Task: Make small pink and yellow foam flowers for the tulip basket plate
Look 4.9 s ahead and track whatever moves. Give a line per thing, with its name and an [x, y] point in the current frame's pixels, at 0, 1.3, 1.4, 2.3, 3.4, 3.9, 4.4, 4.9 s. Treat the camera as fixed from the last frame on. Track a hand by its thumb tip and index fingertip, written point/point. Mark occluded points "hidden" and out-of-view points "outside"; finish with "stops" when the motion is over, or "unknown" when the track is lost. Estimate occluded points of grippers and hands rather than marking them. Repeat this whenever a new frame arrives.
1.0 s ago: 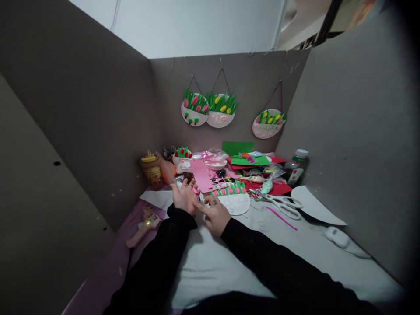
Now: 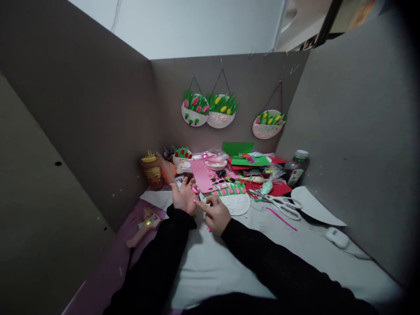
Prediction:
left hand: [172, 183]/[189, 179] [176, 183]/[193, 179] [175, 184]/[193, 179] [179, 183]/[195, 181] [182, 183]/[197, 182] [178, 182]/[192, 181] [182, 182]/[195, 180] [178, 183]/[192, 181]

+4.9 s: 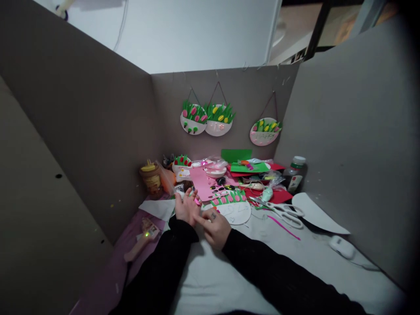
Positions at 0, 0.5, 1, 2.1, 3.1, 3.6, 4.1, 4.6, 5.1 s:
pink foam clay lump: [198, 201] [198, 202] [198, 202] [201, 202] [201, 205] [205, 206] [193, 207] hidden hidden
small pink foam petal: [196, 210] [195, 211] hidden [195, 212] [195, 214] [200, 217] [211, 222] [212, 238] [212, 239]
left hand: [178, 192]/[192, 190] [178, 192]/[191, 190] [177, 193]/[192, 190] [180, 192]/[195, 189] [179, 195]/[195, 192] [187, 195]/[203, 194] [191, 192]/[194, 195] [209, 239]/[208, 232] [211, 239]/[211, 237]
right hand: [205, 227]/[192, 215] [205, 225]/[194, 208] [203, 230]/[190, 213] [203, 227]/[194, 211] [204, 223]/[194, 210] [203, 219]/[198, 216] [211, 224]/[209, 222] [215, 241]/[215, 241] [215, 240]/[215, 240]

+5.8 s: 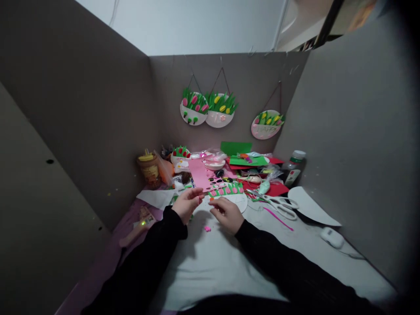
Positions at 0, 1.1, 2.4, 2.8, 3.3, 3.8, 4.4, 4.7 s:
pink foam clay lump: [200, 200] [210, 201] [211, 201] [209, 201] [209, 201] [206, 204] stops
left hand: [202, 199]/[201, 190] [210, 198]/[211, 198] [211, 200]/[210, 195] [211, 200]/[209, 196] [212, 201]/[210, 197] [208, 195]/[211, 196] [209, 195]/[211, 202] [207, 196]/[211, 192]
right hand: [211, 209]/[208, 205] [212, 200]/[209, 198] [213, 201]/[211, 194] [213, 201]/[210, 199] [212, 202]/[209, 202] [216, 197]/[214, 194] [212, 200]/[208, 197] [214, 201]/[214, 202]

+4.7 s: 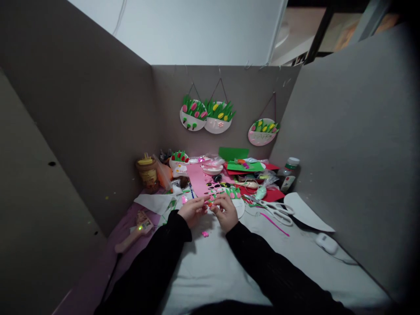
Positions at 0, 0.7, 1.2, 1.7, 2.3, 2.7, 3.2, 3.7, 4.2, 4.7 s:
pink foam clay lump: [204, 207] [202, 208] [200, 203] [197, 200] [196, 198] [200, 201] [204, 203] [207, 206] [210, 205] [212, 207]
left hand: [206, 201]/[210, 197] [197, 191]/[208, 196] [183, 189]/[199, 188] [178, 189]/[196, 188] [176, 188]/[194, 187] [179, 189]/[196, 188] [204, 199]/[201, 192] [213, 210]/[208, 188] [212, 210]/[207, 189] [212, 206]/[210, 204]
right hand: [213, 206]/[213, 208] [208, 210]/[203, 208] [198, 224]/[193, 211] [199, 226]/[193, 211] [198, 226]/[193, 209] [199, 221]/[194, 210] [210, 206]/[207, 203] stops

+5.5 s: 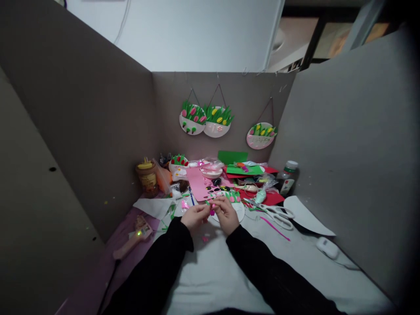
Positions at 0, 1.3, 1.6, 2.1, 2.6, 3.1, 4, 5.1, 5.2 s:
pink foam clay lump: [207, 210] [198, 212] [203, 211] [207, 214] [200, 213] [199, 211] [202, 205] stops
left hand: [211, 206]/[210, 214] [202, 203]/[202, 201] [206, 209]/[207, 205] [209, 206]/[210, 215] [207, 203]/[204, 208] [204, 200]/[203, 202] [207, 205]/[205, 201] [209, 207]/[205, 205] [209, 205]/[204, 207]
right hand: [216, 205]/[210, 204] [209, 212]/[206, 210] [208, 214]/[208, 214] [213, 210]/[207, 206] [213, 209]/[211, 199] [213, 209]/[208, 201] stops

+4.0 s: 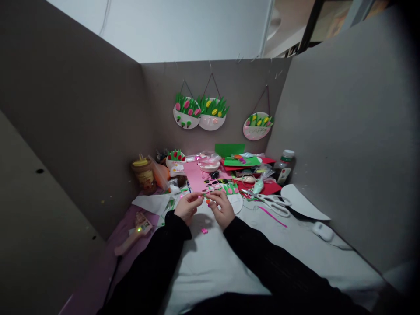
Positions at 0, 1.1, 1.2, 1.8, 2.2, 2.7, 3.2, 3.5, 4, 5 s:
right hand: [211, 202]/[206, 196] [211, 202]/[206, 197] [211, 203]/[206, 198] [208, 206]/[205, 200] [209, 204]/[207, 202] [208, 205]/[207, 203] [209, 208]/[206, 200] [209, 205]/[207, 203] [215, 202]/[212, 203] [207, 206]/[200, 197]

